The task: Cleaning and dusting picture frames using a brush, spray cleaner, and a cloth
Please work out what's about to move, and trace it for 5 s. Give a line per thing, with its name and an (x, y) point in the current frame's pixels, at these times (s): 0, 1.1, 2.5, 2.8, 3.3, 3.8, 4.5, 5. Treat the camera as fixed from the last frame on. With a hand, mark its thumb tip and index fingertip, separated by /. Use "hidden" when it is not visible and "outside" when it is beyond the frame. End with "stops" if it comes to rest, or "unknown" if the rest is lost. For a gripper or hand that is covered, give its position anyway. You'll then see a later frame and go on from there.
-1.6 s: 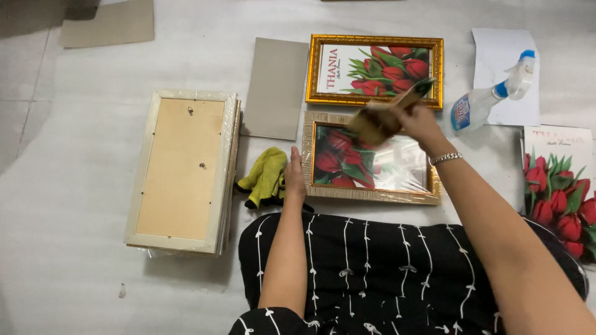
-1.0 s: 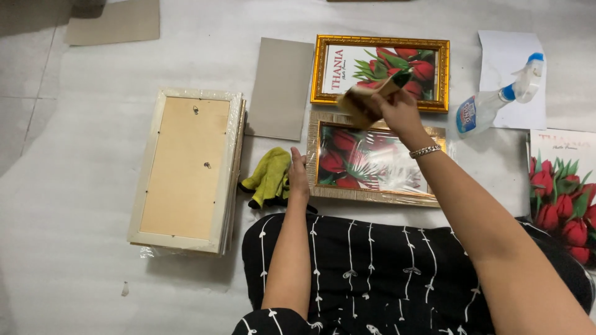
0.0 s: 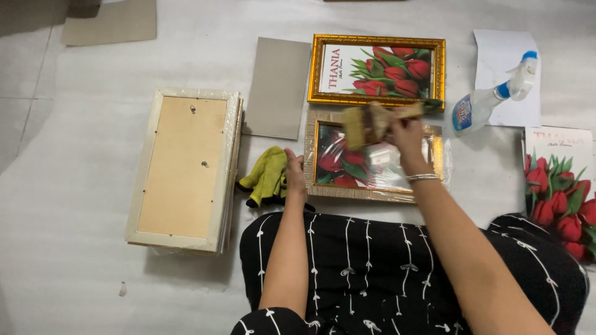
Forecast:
wide wooden paintbrush: (382, 121) (480, 170) (494, 158) (476, 165) stops
clear spray bottle with blue nozzle: (487, 100) (487, 100) (487, 100) (487, 100) (493, 115) (486, 191) (470, 137) (478, 98)
left hand: (285, 143)/(307, 169) (279, 149)/(307, 170) (275, 152)/(305, 162) (277, 150)/(308, 160) (282, 143)/(309, 166) (283, 146)/(303, 170) (283, 154)/(311, 163) (297, 154)/(304, 163)
right hand: (390, 112)/(397, 112) (469, 158)/(480, 162) (462, 165)/(456, 162) (459, 156)/(461, 147) (504, 85)/(526, 83) (435, 164)/(452, 172) (461, 110)/(475, 99) (481, 113)/(504, 102)

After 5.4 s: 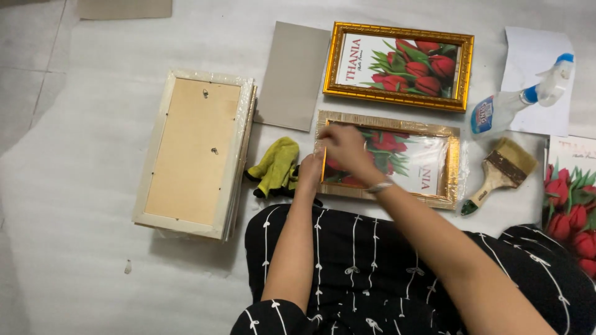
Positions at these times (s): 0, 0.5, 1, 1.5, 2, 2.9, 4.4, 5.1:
yellow cloth with black trim: (276, 167) (282, 167) (355, 155) (343, 162) (425, 174) (425, 179) (373, 142) (343, 147)
left hand: (319, 151)/(319, 153) (313, 156)/(298, 148) (324, 142)/(329, 155) (317, 146)/(323, 152) (320, 145)/(324, 150) (318, 143)/(323, 149) (314, 140)/(320, 151) (314, 142)/(321, 154)
right hand: (327, 143)/(325, 138) (273, 161)/(282, 153) (345, 156)/(352, 138) (338, 161)/(334, 148) (422, 167)/(430, 156) (422, 177)/(429, 163) (372, 131)/(373, 117) (339, 146)/(335, 129)

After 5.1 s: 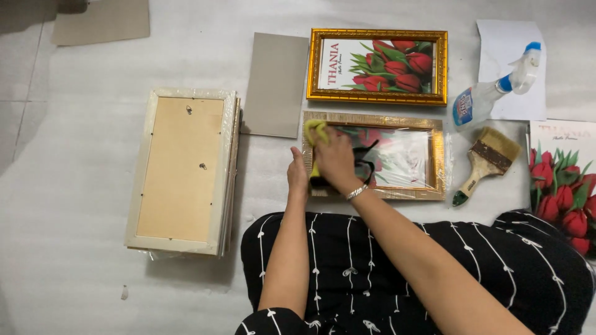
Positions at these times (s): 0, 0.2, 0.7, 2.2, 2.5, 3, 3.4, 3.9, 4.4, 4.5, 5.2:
yellow cloth with black trim: (322, 147) (344, 157) (369, 164) (419, 169) (355, 163) (352, 147) (425, 142) (409, 189) (376, 163) (361, 188) (336, 191)
right hand: (319, 146)/(313, 130) (344, 157)/(339, 147) (366, 161)/(370, 144) (414, 162)/(419, 152) (355, 162)/(362, 150) (351, 141)/(349, 127) (422, 133)/(428, 120) (403, 184)/(393, 170) (374, 164)/(370, 155) (361, 189)/(350, 179) (338, 191)/(324, 181)

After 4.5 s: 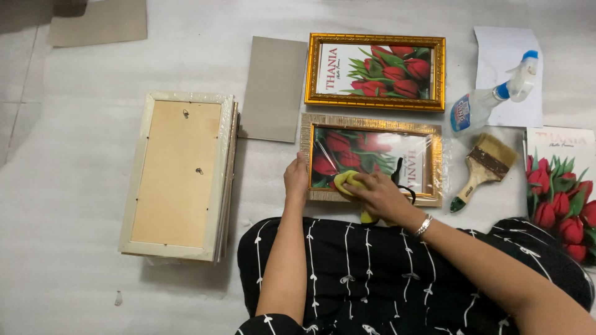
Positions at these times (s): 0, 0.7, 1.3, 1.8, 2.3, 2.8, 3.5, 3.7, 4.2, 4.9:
yellow cloth with black trim: (359, 192) (334, 195) (329, 191) (330, 132) (323, 180) (320, 153) (366, 141) (358, 189) (407, 137) (425, 136)
left hand: (300, 152)/(306, 158) (298, 152)/(305, 159) (296, 149)/(307, 160) (292, 147)/(306, 159) (288, 148)/(310, 160) (291, 146)/(308, 160) (291, 146)/(303, 159) (291, 147)/(301, 159) (294, 143)/(301, 156) (295, 144)/(301, 155)
right hand: (360, 193)/(349, 183) (337, 195)/(323, 185) (326, 188)/(317, 177) (325, 125)/(321, 110) (323, 176)/(309, 164) (322, 156)/(313, 142) (367, 141)/(363, 126) (360, 188)/(349, 178) (405, 139)/(402, 121) (422, 134)/(417, 118)

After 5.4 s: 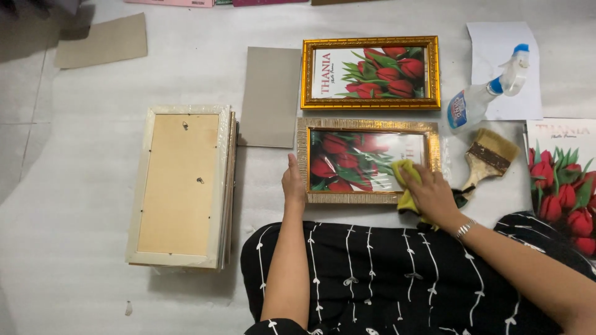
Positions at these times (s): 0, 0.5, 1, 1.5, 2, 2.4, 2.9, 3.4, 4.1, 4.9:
yellow cloth with black trim: (411, 188) (415, 155) (420, 167) (422, 181) (417, 144) (384, 198) (368, 162) (372, 141) (327, 146) (312, 144)
right hand: (410, 182)/(398, 168) (414, 149)/(412, 131) (422, 156)/(420, 139) (419, 173)/(413, 154) (413, 139)/(414, 120) (384, 196)/(366, 183) (366, 161)/(358, 145) (370, 136)/(365, 125) (325, 142)/(314, 132) (309, 137)/(301, 125)

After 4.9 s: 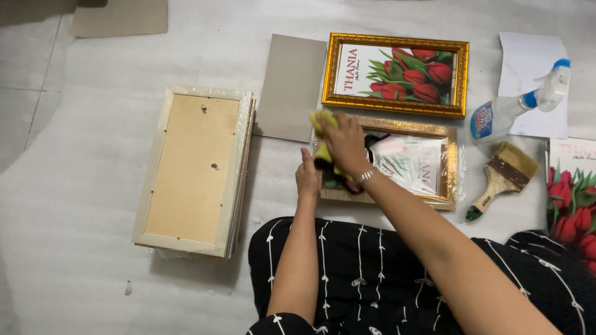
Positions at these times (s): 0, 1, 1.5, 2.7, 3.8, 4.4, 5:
yellow cloth with black trim: (327, 140) (349, 160) (405, 169) (390, 195) (330, 176) (417, 172) (339, 151)
right hand: (324, 133)/(317, 120) (348, 150)/(353, 130) (406, 161)/(408, 147) (392, 187)/(386, 184) (332, 175)/(329, 160) (417, 164)/(421, 149) (343, 149)/(335, 133)

